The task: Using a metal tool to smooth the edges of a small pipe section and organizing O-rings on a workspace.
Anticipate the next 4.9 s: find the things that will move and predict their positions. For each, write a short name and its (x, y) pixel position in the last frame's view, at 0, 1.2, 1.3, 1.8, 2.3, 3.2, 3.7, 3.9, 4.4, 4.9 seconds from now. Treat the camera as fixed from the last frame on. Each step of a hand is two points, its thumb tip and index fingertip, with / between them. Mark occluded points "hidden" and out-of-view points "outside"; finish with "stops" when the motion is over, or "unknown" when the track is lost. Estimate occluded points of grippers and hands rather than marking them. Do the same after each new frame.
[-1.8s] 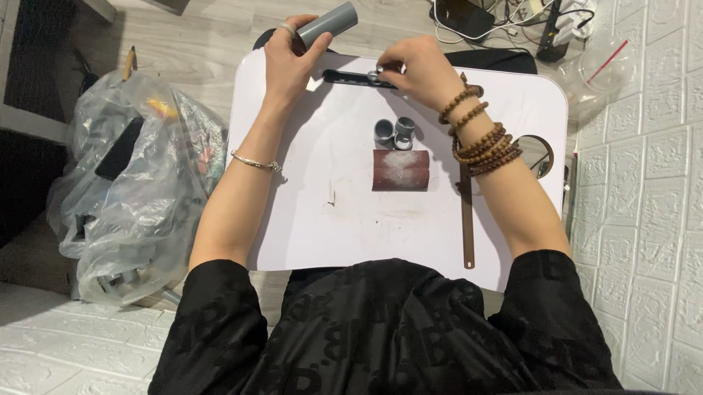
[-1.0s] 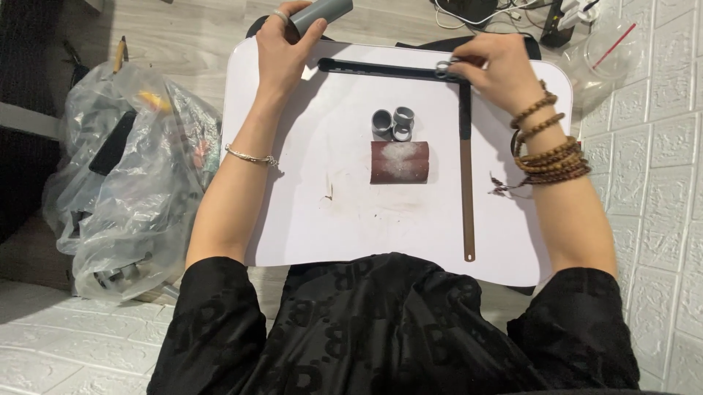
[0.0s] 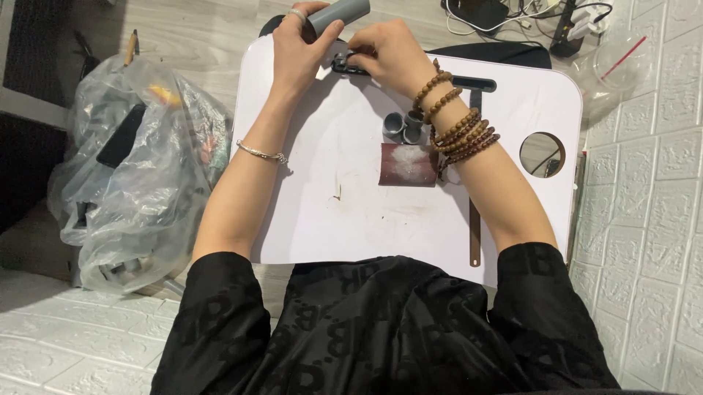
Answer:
flower-shaped cluster of gray rings: (348, 63) (440, 69) (448, 71) (474, 79) (479, 77) (364, 62) (360, 61) (399, 65) (475, 76) (490, 76)
right hand: (353, 61)/(349, 52) (437, 79)/(445, 72) (444, 79)/(451, 70) (478, 84)/(482, 76) (482, 84)/(488, 75) (366, 70)/(372, 60) (363, 70)/(368, 60) (397, 71)/(407, 64) (472, 81)/(481, 77) (491, 82)/(498, 76)

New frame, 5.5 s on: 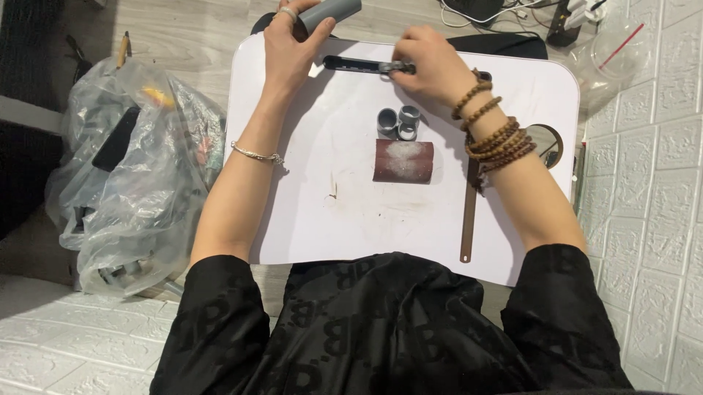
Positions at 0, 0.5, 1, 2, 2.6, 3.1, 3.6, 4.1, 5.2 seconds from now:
flower-shaped cluster of gray rings: (397, 68) (341, 64) (395, 60) (452, 67) (345, 67) (359, 60) (460, 73) (489, 72) (337, 59)
right hand: (392, 73)/(401, 66) (342, 68)/(345, 58) (395, 67)/(402, 60) (450, 74)/(456, 66) (349, 72)/(353, 60) (362, 67)/(369, 58) (459, 76)/(466, 70) (490, 76)/(494, 71) (342, 67)/(345, 59)

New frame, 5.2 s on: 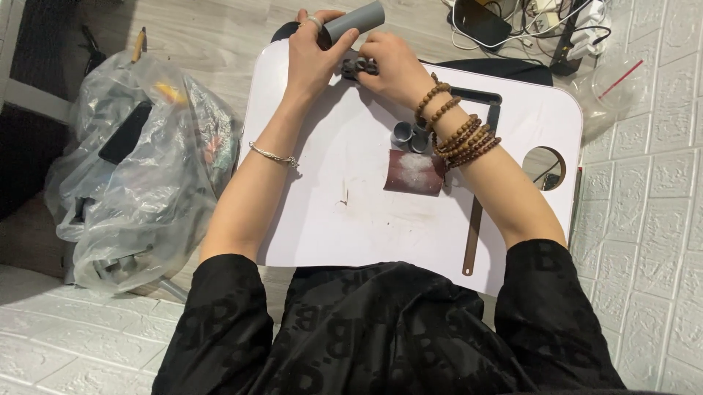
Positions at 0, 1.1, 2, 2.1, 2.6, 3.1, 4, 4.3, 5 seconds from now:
flower-shaped cluster of gray rings: (358, 66) (511, 87) (371, 72) (360, 69) (400, 76) (487, 91) (407, 77) (361, 73) (431, 85)
right hand: (362, 74)/(366, 66) (509, 94)/(518, 85) (375, 78)/(377, 70) (364, 75)/(366, 65) (398, 82)/(403, 76) (485, 97)/(491, 93) (405, 81)/(411, 78) (365, 78)/(367, 69) (430, 95)/(434, 82)

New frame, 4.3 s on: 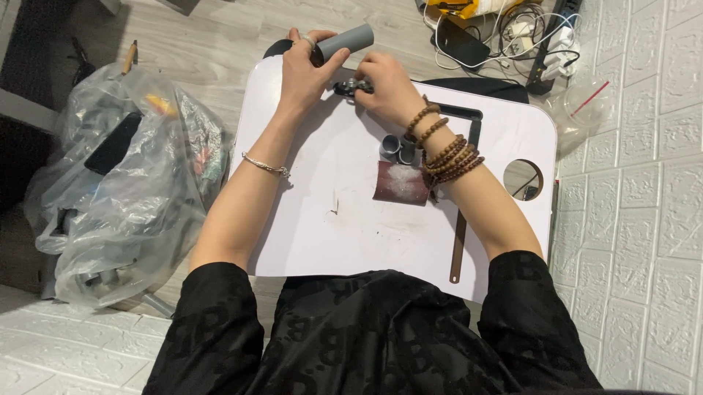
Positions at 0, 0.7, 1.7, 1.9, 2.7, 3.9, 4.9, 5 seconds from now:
flower-shaped cluster of gray rings: (354, 88) (420, 99) (419, 105) (391, 96) (372, 90) (433, 103) (466, 112) (466, 111)
right hand: (358, 92)/(359, 84) (419, 109)/(423, 97) (421, 114)/(424, 103) (390, 107)/(395, 95) (372, 99)/(377, 87) (435, 110)/(439, 101) (468, 117)/(472, 110) (468, 116)/(471, 110)

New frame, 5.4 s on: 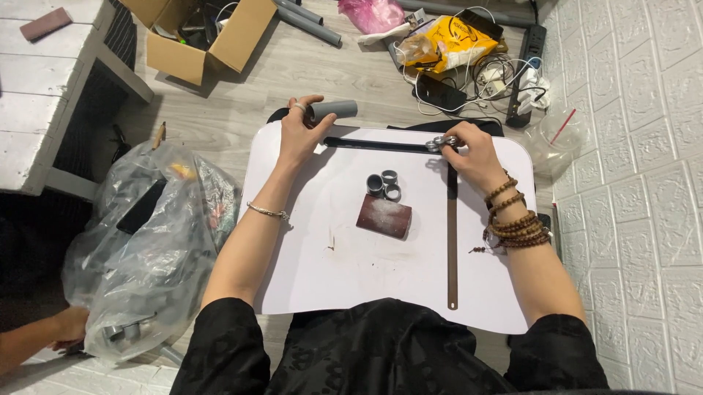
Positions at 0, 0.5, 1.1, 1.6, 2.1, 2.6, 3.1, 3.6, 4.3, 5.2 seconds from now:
gray PVC pipe section: (333, 111) (350, 127) (377, 142) (378, 139) (391, 141) (394, 141) (395, 142) (396, 141) (398, 145) (399, 146)
flower-shaped cluster of gray rings: (442, 143) (423, 202) stops
hacksaw blade with taped handle: (451, 229) (451, 229) (454, 233) (485, 210) (490, 200) (513, 90) (415, 110) (415, 116) (423, 109) (431, 126)
left hand: (335, 117)/(323, 99) (359, 133)/(350, 116) (380, 161)/(377, 139) (381, 159)/(377, 139) (388, 163)/(391, 138) (389, 161)/(393, 138) (388, 161)/(396, 140) (390, 161)/(396, 138) (390, 165)/(396, 147) (400, 163)/(405, 142)
right hand: (443, 146)/(444, 139) (428, 188)/(426, 180) (452, 182)/(465, 184) (453, 180)/(464, 176) (467, 154)/(466, 140) (567, 61)/(589, 54) (423, 95)/(425, 82) (426, 104)/(426, 88) (432, 87)/(431, 78) (442, 109)/(440, 96)

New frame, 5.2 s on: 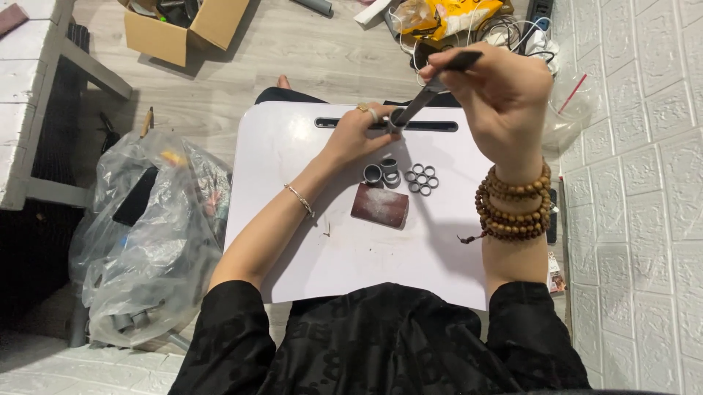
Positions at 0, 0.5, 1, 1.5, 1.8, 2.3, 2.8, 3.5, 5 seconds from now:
hacksaw blade with taped handle: (428, 92) (390, 97) (404, 94) (408, 89) (430, 95) (417, 77) (408, 91) (419, 102) (410, 96)
right hand: (441, 74)/(438, 58) (386, 91)/(379, 88) (402, 86)/(402, 83) (413, 72)/(406, 71) (443, 79)/(435, 75) (415, 63)/(407, 68) (403, 89)/(400, 94) (417, 106)/(404, 105) (412, 91)/(402, 89)

